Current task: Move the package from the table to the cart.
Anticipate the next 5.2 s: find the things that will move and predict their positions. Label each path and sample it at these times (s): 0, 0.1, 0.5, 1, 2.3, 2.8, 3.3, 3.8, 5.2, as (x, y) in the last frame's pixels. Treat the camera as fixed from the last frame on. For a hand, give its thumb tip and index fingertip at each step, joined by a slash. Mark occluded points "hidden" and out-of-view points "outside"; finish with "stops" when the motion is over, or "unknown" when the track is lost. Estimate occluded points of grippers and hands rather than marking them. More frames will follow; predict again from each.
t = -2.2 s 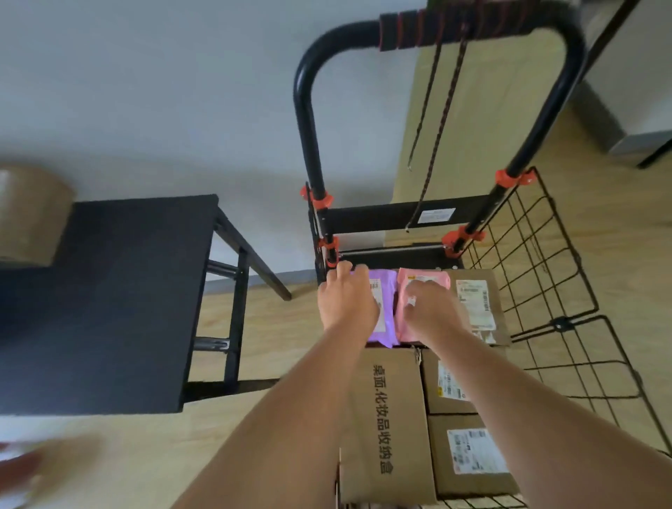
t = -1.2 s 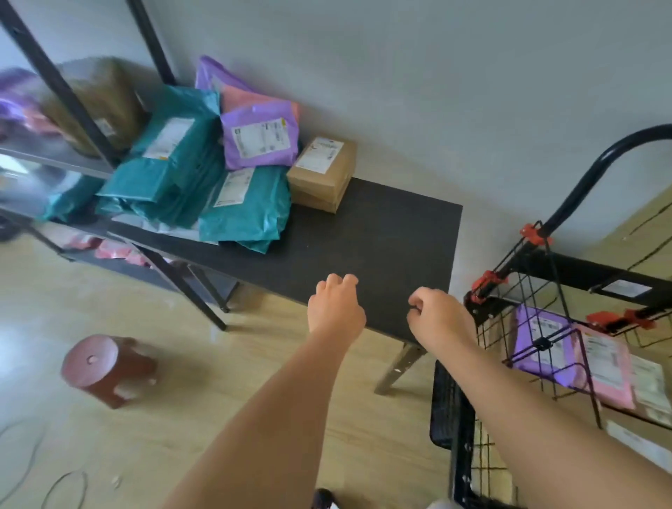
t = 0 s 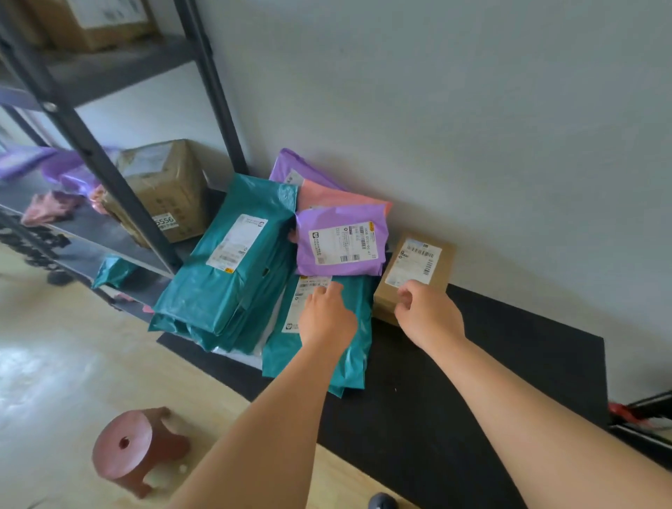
purple mailer bag: (342, 241) (342, 241) (341, 240) (343, 245) (532, 330) outside outside outside outside
left hand: (339, 310)/(337, 282) (333, 300)/(329, 274) (316, 256)/(300, 233) (317, 256)/(296, 242) (493, 340)/(477, 329) outside outside outside outside
right hand: (400, 300)/(400, 287) (394, 290)/(394, 277) (365, 256)/(385, 237) (356, 259)/(384, 240) (529, 348)/(565, 340) outside outside outside outside

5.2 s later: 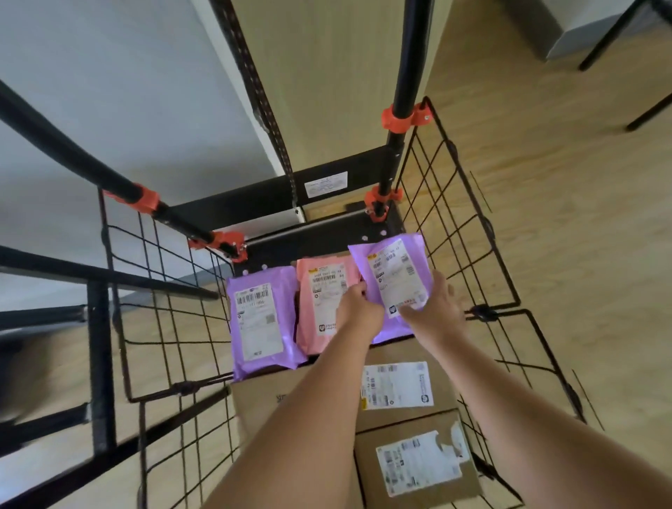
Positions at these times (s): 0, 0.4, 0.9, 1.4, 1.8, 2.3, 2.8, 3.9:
left hand: (373, 310)/(374, 289) (371, 321)/(369, 293) (312, 349)/(315, 322) (227, 396)/(240, 360) (22, 486)/(45, 450) outside outside outside
right hand: (405, 308)/(431, 273) (398, 317)/(405, 294) (389, 330)/(386, 315) (287, 373)/(284, 367) (51, 477)/(76, 454) outside outside outside

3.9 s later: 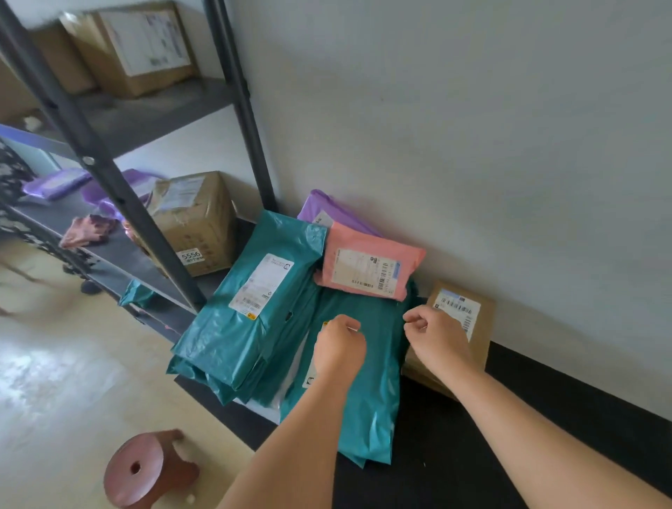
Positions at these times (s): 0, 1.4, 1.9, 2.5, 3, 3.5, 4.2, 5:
pink mailer bag with blue-marked label: (370, 264) (396, 273) (467, 263) outside outside hidden outside outside
left hand: (347, 335)/(358, 321) (383, 284)/(389, 261) (430, 265)/(428, 270) outside/(669, 501) outside outside outside outside
right hand: (410, 321)/(402, 314) (415, 267)/(409, 268) (496, 293)/(551, 269) outside outside unknown

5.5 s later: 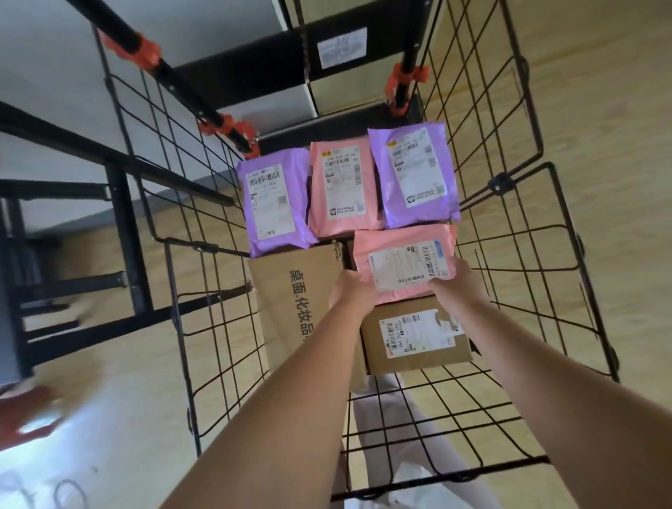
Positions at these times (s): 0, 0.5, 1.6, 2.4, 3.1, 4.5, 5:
left hand: (369, 279)/(366, 285) (329, 300)/(323, 283) outside outside outside outside outside
right hand: (436, 282)/(444, 257) (383, 275)/(377, 261) outside outside outside outside outside

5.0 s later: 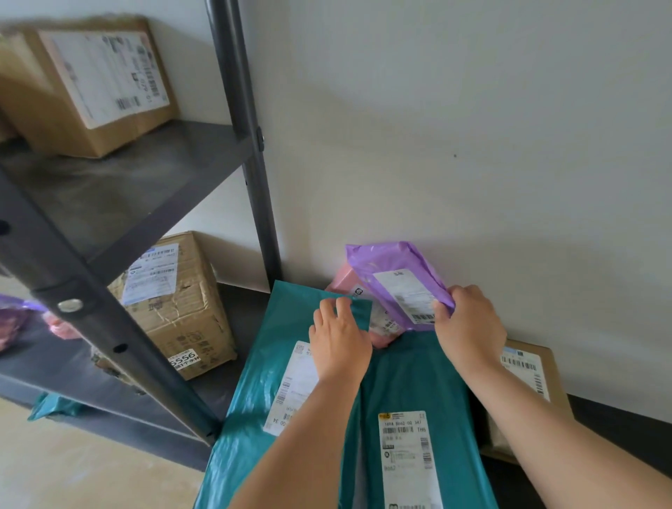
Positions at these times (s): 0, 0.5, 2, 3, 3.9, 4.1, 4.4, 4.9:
purple mailer bag: (400, 284) (451, 289) outside outside outside outside outside outside
left hand: (355, 330)/(346, 300) (404, 320)/(402, 292) outside outside outside outside outside outside
right hand: (443, 298)/(443, 297) (496, 311)/(494, 311) outside outside outside outside outside outside

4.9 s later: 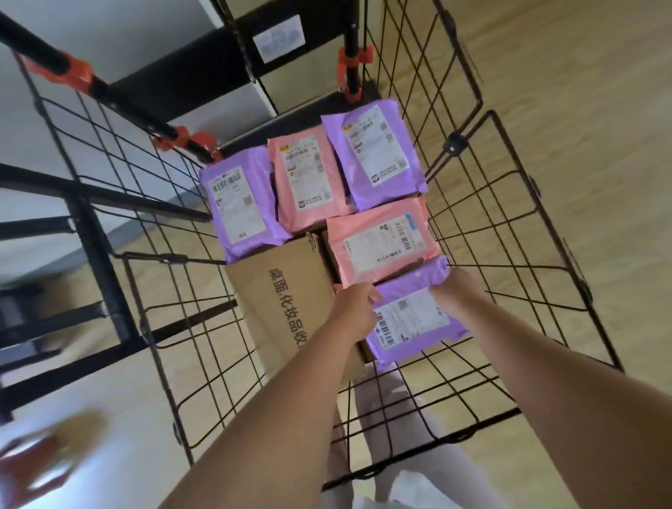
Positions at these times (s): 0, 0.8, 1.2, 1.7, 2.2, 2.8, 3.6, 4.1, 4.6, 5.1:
purple mailer bag: (413, 314) (401, 326) (401, 326) hidden hidden hidden hidden hidden hidden hidden
left hand: (366, 315)/(378, 302) (334, 317)/(329, 301) (189, 333)/(200, 302) outside outside outside outside outside outside outside
right hand: (440, 286)/(445, 284) (382, 299)/(380, 293) (266, 295)/(268, 289) outside outside outside outside outside outside outside

